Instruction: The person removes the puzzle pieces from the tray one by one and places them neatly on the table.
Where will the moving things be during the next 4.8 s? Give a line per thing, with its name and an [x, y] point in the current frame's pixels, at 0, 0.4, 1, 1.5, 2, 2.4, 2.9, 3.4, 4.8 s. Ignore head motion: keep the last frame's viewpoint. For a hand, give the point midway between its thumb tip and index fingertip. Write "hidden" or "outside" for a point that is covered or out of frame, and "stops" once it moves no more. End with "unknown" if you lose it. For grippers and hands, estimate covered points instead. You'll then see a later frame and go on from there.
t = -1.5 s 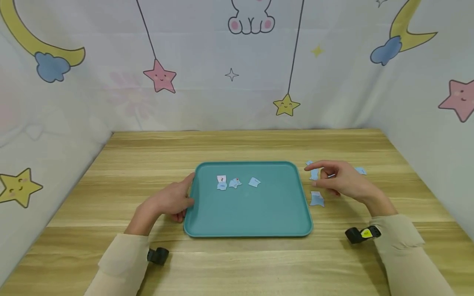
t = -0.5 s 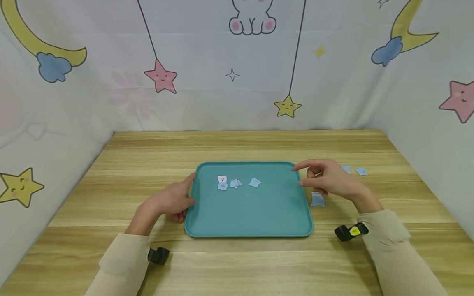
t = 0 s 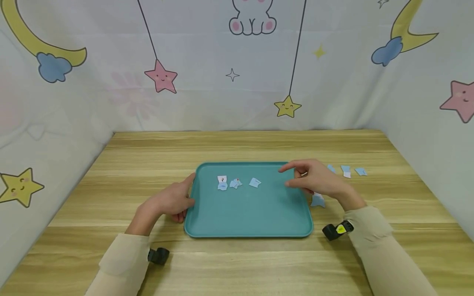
small squarish light blue puzzle piece: [255, 183] [255, 183] [255, 183] [255, 183] [255, 183] [254, 182] [254, 183] [256, 183] [269, 185]
right hand: [278, 178] [268, 177] [258, 179] [253, 180] [250, 181] [250, 182] [250, 183] [251, 182] [264, 183]

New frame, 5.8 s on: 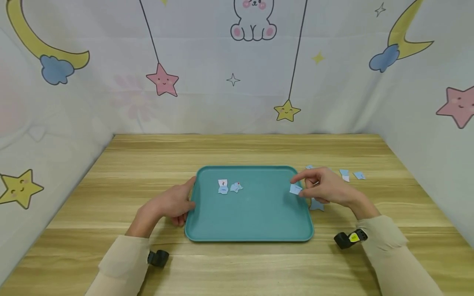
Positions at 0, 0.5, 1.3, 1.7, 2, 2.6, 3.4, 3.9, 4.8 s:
small squarish light blue puzzle piece: [295, 189] [310, 190] [328, 192] [332, 194] [334, 195] [336, 199] stops
right hand: [290, 189] [305, 190] [322, 192] [326, 194] [327, 195] [330, 198] [330, 199] [330, 192] [315, 177]

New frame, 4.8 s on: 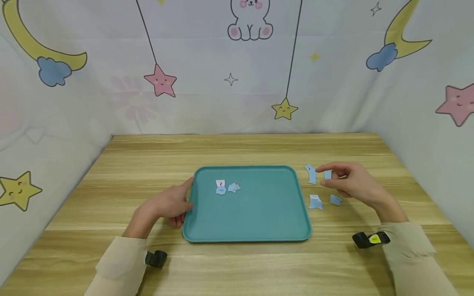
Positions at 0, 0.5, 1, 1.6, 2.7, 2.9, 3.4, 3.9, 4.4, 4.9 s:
jagged light blue puzzle piece: [234, 187] [234, 187] [234, 187] [234, 187] [234, 187] [234, 187] [235, 189] [237, 192] [238, 192] [249, 185]
right hand: [313, 177] [305, 175] [289, 174] [263, 177] [235, 186] [234, 186] [234, 187] [236, 190] [238, 190] [249, 184]

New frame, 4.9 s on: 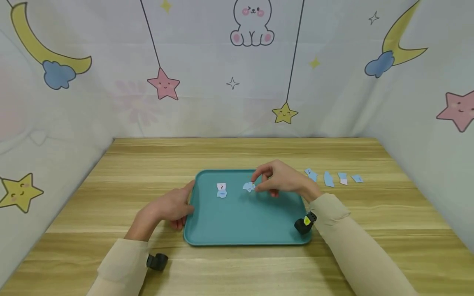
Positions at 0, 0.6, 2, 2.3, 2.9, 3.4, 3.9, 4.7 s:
jagged light blue puzzle piece: [249, 187] [273, 185] [334, 198] [343, 199] [349, 200] stops
right hand: [249, 186] [273, 185] [333, 196] [342, 198] [348, 198] [322, 178] [272, 176] [227, 184]

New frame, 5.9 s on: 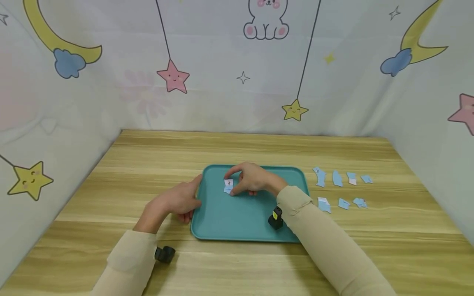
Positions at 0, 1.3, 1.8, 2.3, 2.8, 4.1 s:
blue and white puzzle piece with red mark: [229, 187] [251, 184] [274, 184] [309, 187] [342, 193] [376, 202]
right hand: [223, 186] [246, 184] [268, 183] [303, 186] [335, 192] [369, 200]

